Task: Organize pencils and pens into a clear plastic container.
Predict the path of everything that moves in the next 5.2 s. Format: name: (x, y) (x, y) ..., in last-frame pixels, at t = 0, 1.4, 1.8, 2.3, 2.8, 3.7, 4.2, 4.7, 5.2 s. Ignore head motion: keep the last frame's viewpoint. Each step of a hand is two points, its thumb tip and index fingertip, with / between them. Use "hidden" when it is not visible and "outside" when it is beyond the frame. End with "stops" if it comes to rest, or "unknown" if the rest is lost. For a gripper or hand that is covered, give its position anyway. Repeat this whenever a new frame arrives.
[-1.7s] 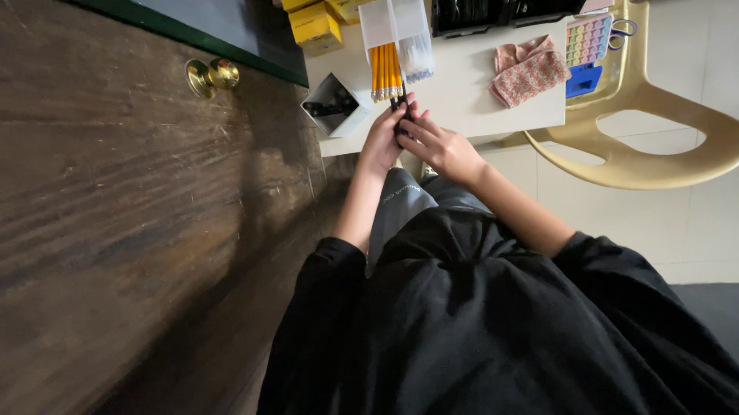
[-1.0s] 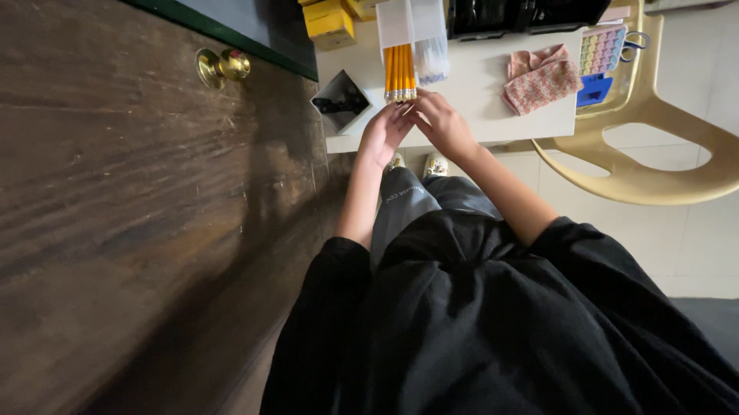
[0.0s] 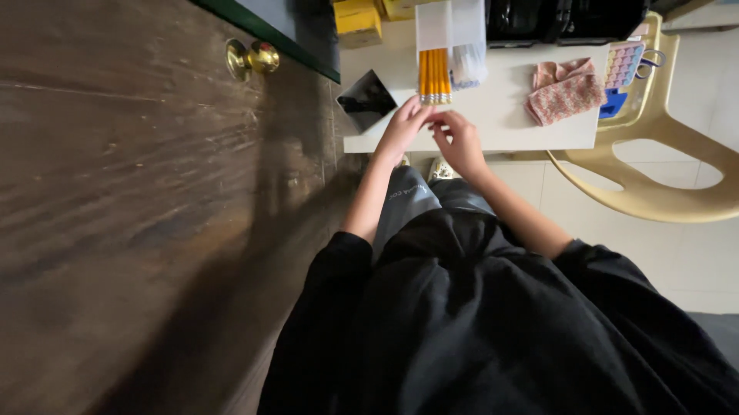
bunch of black markers with colored ends: (361, 105) (388, 118) (386, 121) (382, 121) (380, 124) (376, 124) (369, 112) (387, 132) (433, 157)
left hand: (428, 107)/(430, 97) (383, 125)/(382, 128) (383, 131)/(383, 126) (385, 122)/(380, 111) (386, 131)/(378, 116) (360, 126)/(368, 121) (356, 122)/(383, 137) (382, 111)/(398, 111) (438, 137)/(447, 140)
right hand: (436, 126)/(431, 116) (404, 136)/(396, 133) (396, 135)/(391, 128) (393, 128)/(389, 115) (393, 136)/(385, 120) (384, 134)/(380, 121) (381, 135)/(376, 125) (408, 166)/(393, 150) (446, 173)/(457, 154)

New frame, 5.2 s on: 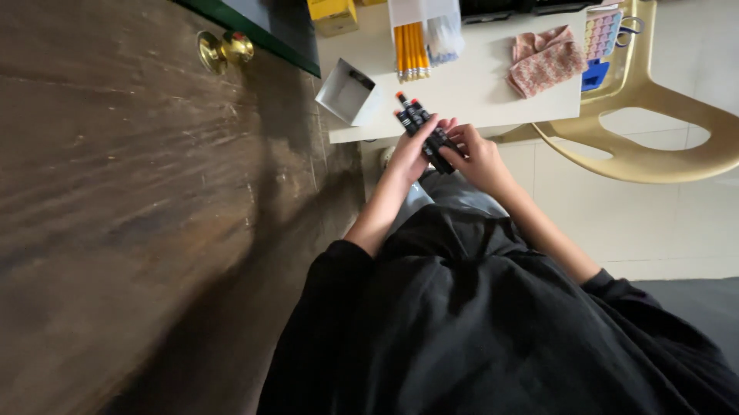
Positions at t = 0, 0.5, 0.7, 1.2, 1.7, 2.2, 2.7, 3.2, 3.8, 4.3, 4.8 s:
bunch of black markers with colored ends: (427, 135) (444, 113) (443, 106) (441, 96) (435, 114) (431, 122) (440, 123) (428, 124) (442, 115) (442, 115) (446, 102)
left hand: (430, 118)/(439, 120) (446, 93)/(458, 94) (442, 87)/(456, 87) (442, 80)/(446, 83) (442, 103)/(447, 102) (435, 108)/(440, 104) (443, 101)/(450, 95) (429, 104)/(436, 99) (439, 91)/(447, 87) (445, 99)/(447, 96) (453, 100)/(453, 77)
right hand: (441, 151)/(450, 131) (450, 116)/(449, 125) (453, 106)/(448, 110) (453, 82)/(453, 97) (444, 80)/(448, 96) (450, 88)/(448, 83) (451, 136)/(457, 151) (444, 82)/(450, 104) (456, 133)/(453, 142) (471, 100)/(464, 109) (459, 85)/(460, 71)

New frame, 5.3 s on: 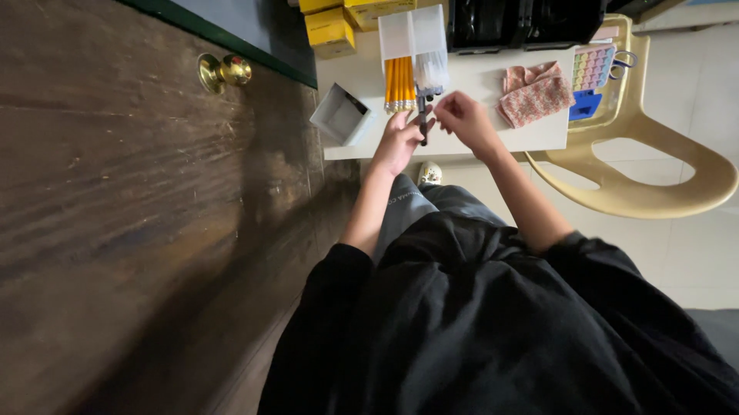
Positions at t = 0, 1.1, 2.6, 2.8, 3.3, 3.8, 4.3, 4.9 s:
gray square pen cup: (342, 115) (342, 115) (342, 115) (342, 115) (342, 115) (347, 98) (357, 100) (367, 119)
bunch of black markers with colored ends: (423, 120) (421, 95) (425, 92) (425, 92) hidden hidden hidden hidden
single black marker: (356, 104) (356, 104) (356, 104) (356, 104) (356, 104) (366, 98) (374, 108) (395, 127)
left hand: (420, 134)/(424, 101) (423, 104)/(427, 101) (417, 100)/(421, 91) (414, 102)/(421, 95) (384, 111)/(388, 103) (378, 106)/(368, 94) (387, 113)/(379, 103) (403, 136)/(393, 125)
right hand: (437, 111)/(439, 107) (420, 110)/(448, 70) (440, 85)/(445, 79) (439, 85)/(446, 76) (430, 118)/(434, 109) (407, 134)/(407, 128) (399, 130)/(399, 124) (420, 111)/(401, 122)

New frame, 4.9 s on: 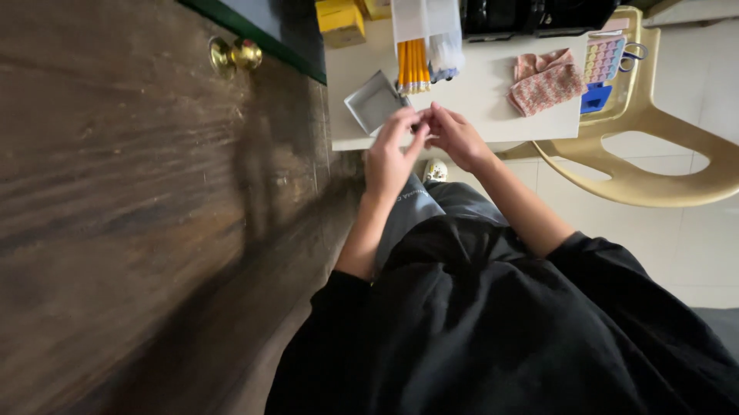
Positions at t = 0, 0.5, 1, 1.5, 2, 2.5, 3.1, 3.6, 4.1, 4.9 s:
single black marker: (418, 120) (471, 124) (466, 119) (455, 113) (462, 110) (458, 105) (453, 96) hidden hidden hidden
left hand: (426, 128)/(416, 117) (450, 129)/(443, 97) (447, 133)/(445, 90) (447, 130)/(444, 109) (447, 132)/(446, 96) (451, 131)/(448, 94) (449, 128)/(450, 97) (453, 129)/(455, 97) (456, 133)/(444, 100) (454, 130)/(440, 105)
right hand: (440, 106)/(420, 117) (474, 123)/(465, 136) (469, 118)/(462, 130) (455, 106)/(452, 121) (463, 99)/(454, 112) (460, 89)/(452, 105) (455, 105)/(457, 91) (456, 95)/(470, 84) (461, 96)/(468, 83) (461, 100)/(470, 87)

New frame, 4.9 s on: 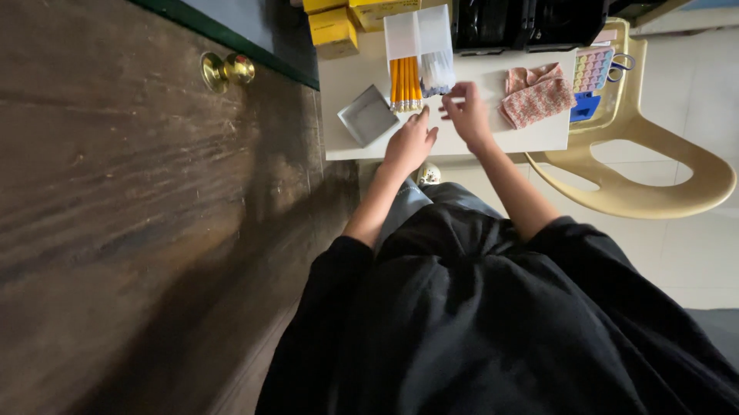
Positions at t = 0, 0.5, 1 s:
gray square pen cup: (368, 115) (365, 107) (354, 87)
left hand: (436, 131)/(422, 105) (376, 136)/(339, 88) (366, 106)/(343, 60)
right hand: (443, 100)/(452, 88) (395, 137)/(397, 111) (412, 131)/(410, 117)

